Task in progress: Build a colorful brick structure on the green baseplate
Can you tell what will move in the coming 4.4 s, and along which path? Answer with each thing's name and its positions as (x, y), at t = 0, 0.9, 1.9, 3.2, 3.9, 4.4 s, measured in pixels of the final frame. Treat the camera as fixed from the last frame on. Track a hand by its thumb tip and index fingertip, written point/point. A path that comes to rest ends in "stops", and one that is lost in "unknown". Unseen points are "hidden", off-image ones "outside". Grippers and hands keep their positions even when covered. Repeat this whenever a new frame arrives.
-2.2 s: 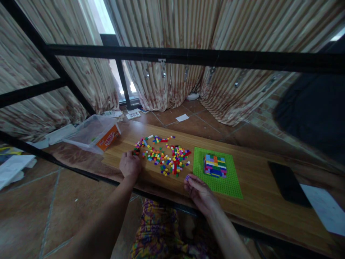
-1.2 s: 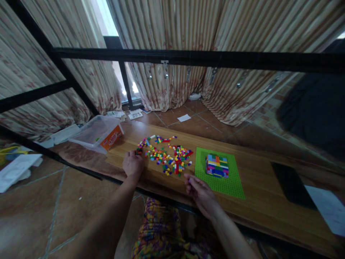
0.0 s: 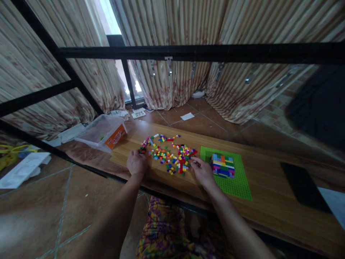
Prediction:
small lilac brick: hidden (200, 170) (233, 174) (230, 169) (228, 171) hidden
right hand: (191, 162)/(189, 159) (202, 175)/(200, 170) (234, 175)/(231, 172) (231, 170)/(230, 169) (228, 169)/(232, 169) (190, 171)/(186, 171)

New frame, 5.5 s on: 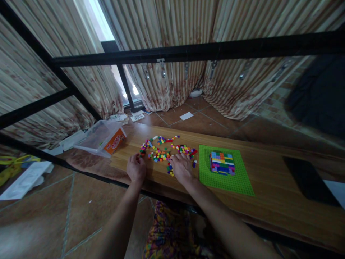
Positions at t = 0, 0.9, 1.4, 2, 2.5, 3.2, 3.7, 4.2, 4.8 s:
small lavender brick: hidden (178, 163) (199, 171) (232, 184) (228, 183) (221, 172) hidden hidden hidden
left hand: (140, 159)/(140, 155) (179, 165)/(178, 161) (199, 178)/(196, 177) (203, 174)/(201, 173) (175, 160)/(178, 157) (222, 171)/(223, 170) (219, 167)/(219, 165) stops
right hand: (171, 160)/(171, 162) (183, 163)/(180, 158) (197, 173)/(196, 178) (236, 183)/(235, 183) (229, 185)/(228, 181) (222, 172)/(221, 173) (221, 170)/(221, 172) (220, 169)/(218, 171) (235, 178)/(234, 177)

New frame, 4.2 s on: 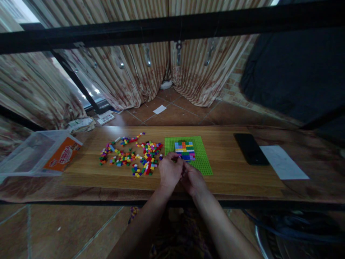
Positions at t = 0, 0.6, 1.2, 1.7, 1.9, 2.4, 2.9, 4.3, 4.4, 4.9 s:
left hand: (179, 159)/(180, 157) (178, 158)/(179, 156) (178, 158)/(179, 157) (180, 157)/(183, 157) (180, 157)/(182, 157) (181, 155)/(180, 158) (180, 154)/(180, 155) (105, 167)/(105, 162) stops
right hand: (182, 160)/(181, 162) (194, 165)/(193, 165) (203, 162)/(203, 162) (203, 163)/(203, 162) (203, 161)/(203, 162) (199, 155)/(199, 154) (194, 155)/(194, 154) (158, 177)/(156, 176) (157, 174)/(154, 172) (153, 170)/(153, 168)

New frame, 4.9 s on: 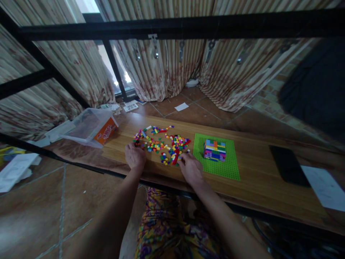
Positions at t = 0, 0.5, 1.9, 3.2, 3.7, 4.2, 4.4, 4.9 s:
small yellow brick: hidden hidden (222, 193) (223, 155) (223, 155) (222, 155) hidden hidden
left hand: (136, 148)/(136, 144) (136, 148)/(136, 144) (228, 193)/(217, 191) (206, 201)/(198, 200) (203, 200)/(195, 201) stops
right hand: (180, 161)/(179, 159) (179, 162)/(181, 159) (221, 196)/(216, 198) (226, 158)/(221, 155) (226, 157)/(220, 155) (225, 156)/(220, 155) (225, 156)/(220, 155) (224, 153)/(221, 157)

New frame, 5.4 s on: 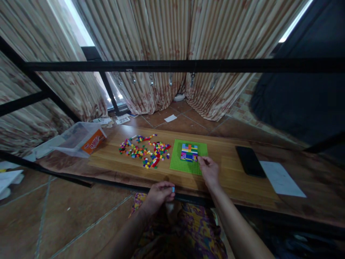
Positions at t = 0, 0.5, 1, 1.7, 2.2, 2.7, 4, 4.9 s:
small light blue brick: (173, 190) (178, 189) (187, 181) (197, 156) (197, 157) (196, 158) hidden hidden
left hand: (177, 189)/(174, 187) (180, 188)/(177, 185) (175, 186)/(171, 183) (144, 158)/(144, 157) (143, 158)/(144, 157) (143, 158)/(144, 157) (146, 169)/(148, 168) (146, 169)/(148, 167)
right hand: (198, 157)/(197, 160) (177, 192)/(175, 190) (187, 185)/(185, 182) (198, 159)/(196, 157) (197, 159)/(196, 156) (197, 158)/(196, 158) (157, 157)/(155, 156) (157, 155)/(153, 156)

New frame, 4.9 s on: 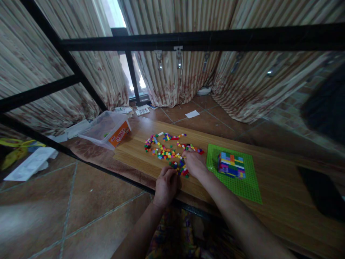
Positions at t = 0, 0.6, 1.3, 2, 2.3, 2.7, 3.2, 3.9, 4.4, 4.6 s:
small yellow brick: hidden hidden hidden (212, 184) (230, 180) (235, 180) hidden hidden hidden hidden
left hand: (177, 175)/(179, 173) (176, 174)/(178, 173) (197, 172)/(196, 167) (199, 172)/(196, 174) (176, 152)/(176, 154) (184, 157)/(184, 159) (216, 175)/(222, 167) (218, 177)/(226, 169) (218, 179)/(225, 168) (212, 181)/(218, 171)
right hand: (186, 159)/(182, 159) (187, 159)/(183, 154) (200, 169)/(197, 165) (215, 185)/(210, 180) (229, 181)/(229, 180) (237, 182)/(236, 182) (224, 169)/(221, 167) (232, 173)/(226, 167) stops

